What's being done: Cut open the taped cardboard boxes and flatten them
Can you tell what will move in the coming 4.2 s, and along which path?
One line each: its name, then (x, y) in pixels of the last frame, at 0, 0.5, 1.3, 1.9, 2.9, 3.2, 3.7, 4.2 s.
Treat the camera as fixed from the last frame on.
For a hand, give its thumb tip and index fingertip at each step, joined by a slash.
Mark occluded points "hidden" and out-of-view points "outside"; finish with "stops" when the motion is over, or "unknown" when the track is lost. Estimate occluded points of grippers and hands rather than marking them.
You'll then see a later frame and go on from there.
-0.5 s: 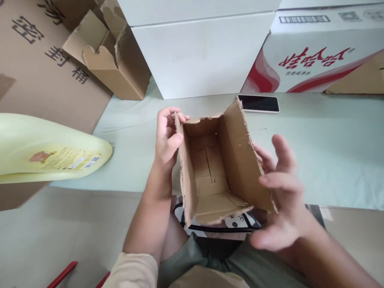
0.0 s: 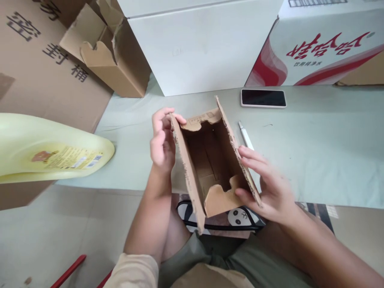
small taped cardboard box: (213, 164) (216, 161) (219, 162) (216, 158) (232, 111) (235, 127) (223, 138) (213, 144)
left hand: (168, 129)/(175, 112) (197, 137)/(204, 124) (197, 140)/(204, 121) (184, 132)/(193, 125) (179, 126)/(190, 135) (204, 144)/(197, 157) (196, 149)/(190, 164) (201, 139)/(193, 112)
right hand: (234, 190)/(241, 159) (233, 192)/(222, 165) (236, 200)/(223, 173) (272, 176)/(252, 150) (268, 168)/(250, 137) (260, 164)/(258, 138) (250, 167)/(240, 151) (237, 180)/(228, 165)

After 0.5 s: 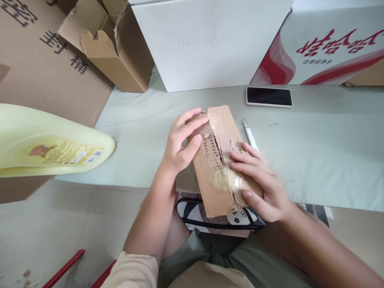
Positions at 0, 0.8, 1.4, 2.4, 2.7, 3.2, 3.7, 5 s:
small taped cardboard box: (219, 160) (222, 160) (219, 156) (236, 109) (239, 126) (225, 136) (216, 142) (217, 142)
left hand: (203, 134)/(210, 121) (202, 137)/(209, 118) (188, 129)/(198, 122) (183, 123)/(193, 132) (209, 141)/(200, 155) (199, 147)/(193, 162) (206, 137)/(198, 108) (203, 140)/(203, 122)
right hand: (239, 192)/(229, 164) (241, 200)/(229, 172) (281, 177)/(259, 149) (276, 168)/(257, 135) (267, 164)/(266, 137) (256, 167)/(246, 149) (243, 179)/(233, 164) (246, 180)/(236, 169)

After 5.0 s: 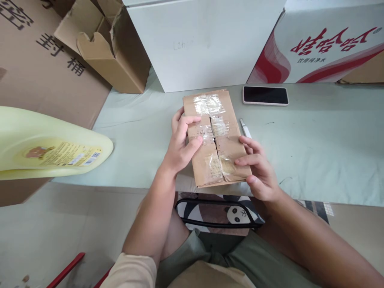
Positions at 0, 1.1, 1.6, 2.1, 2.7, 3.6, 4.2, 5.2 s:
small taped cardboard box: (215, 142) (211, 148) (217, 154) (233, 164) (226, 163) stops
white utility knife: (246, 130) (246, 130) (249, 139) (288, 120) (240, 151) (237, 152) (241, 156) (244, 162)
left hand: (200, 139)/(200, 121) (185, 133)/(189, 121) (192, 137)/(195, 122) (207, 146)/(211, 131) stops
right hand: (243, 177)/(234, 167) (241, 174)/(234, 174) (250, 149)/(253, 140) (278, 153)/(269, 132) (249, 172)/(231, 148) (242, 166)/(226, 145) (246, 167)/(229, 149) (250, 176)/(230, 157)

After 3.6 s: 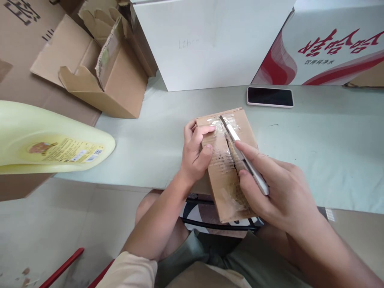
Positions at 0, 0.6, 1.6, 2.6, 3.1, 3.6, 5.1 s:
small taped cardboard box: (228, 166) (228, 165) (229, 165) (242, 164) (237, 163) (232, 167) (233, 142)
white utility knife: (243, 154) (247, 158) (250, 164) (259, 137) (261, 130) hidden hidden
left hand: (211, 146)/(214, 131) (211, 146)/(214, 131) (212, 147)/(215, 132) (215, 151)/(221, 130) (209, 151)/(219, 134) (198, 142)/(204, 120) (229, 163)/(222, 132)
right hand: (245, 168)/(230, 146) (250, 170)/(233, 150) (254, 178)/(234, 158) unknown

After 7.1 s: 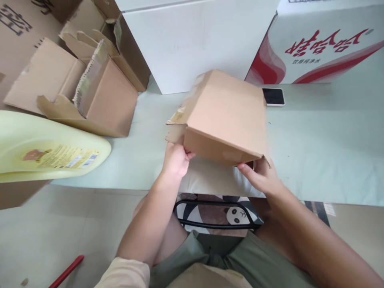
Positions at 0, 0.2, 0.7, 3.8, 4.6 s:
small taped cardboard box: (223, 120) (231, 121) (231, 118) (228, 157) (232, 174)
left hand: (189, 131)/(184, 132) (192, 130)/(185, 129) (191, 132)/(202, 133) (184, 133)/(183, 136) (199, 140)/(196, 137)
right hand: (235, 164)/(234, 148) (238, 155)/(241, 152) (238, 149)/(243, 142) (257, 156)/(268, 126) (269, 142)/(276, 155)

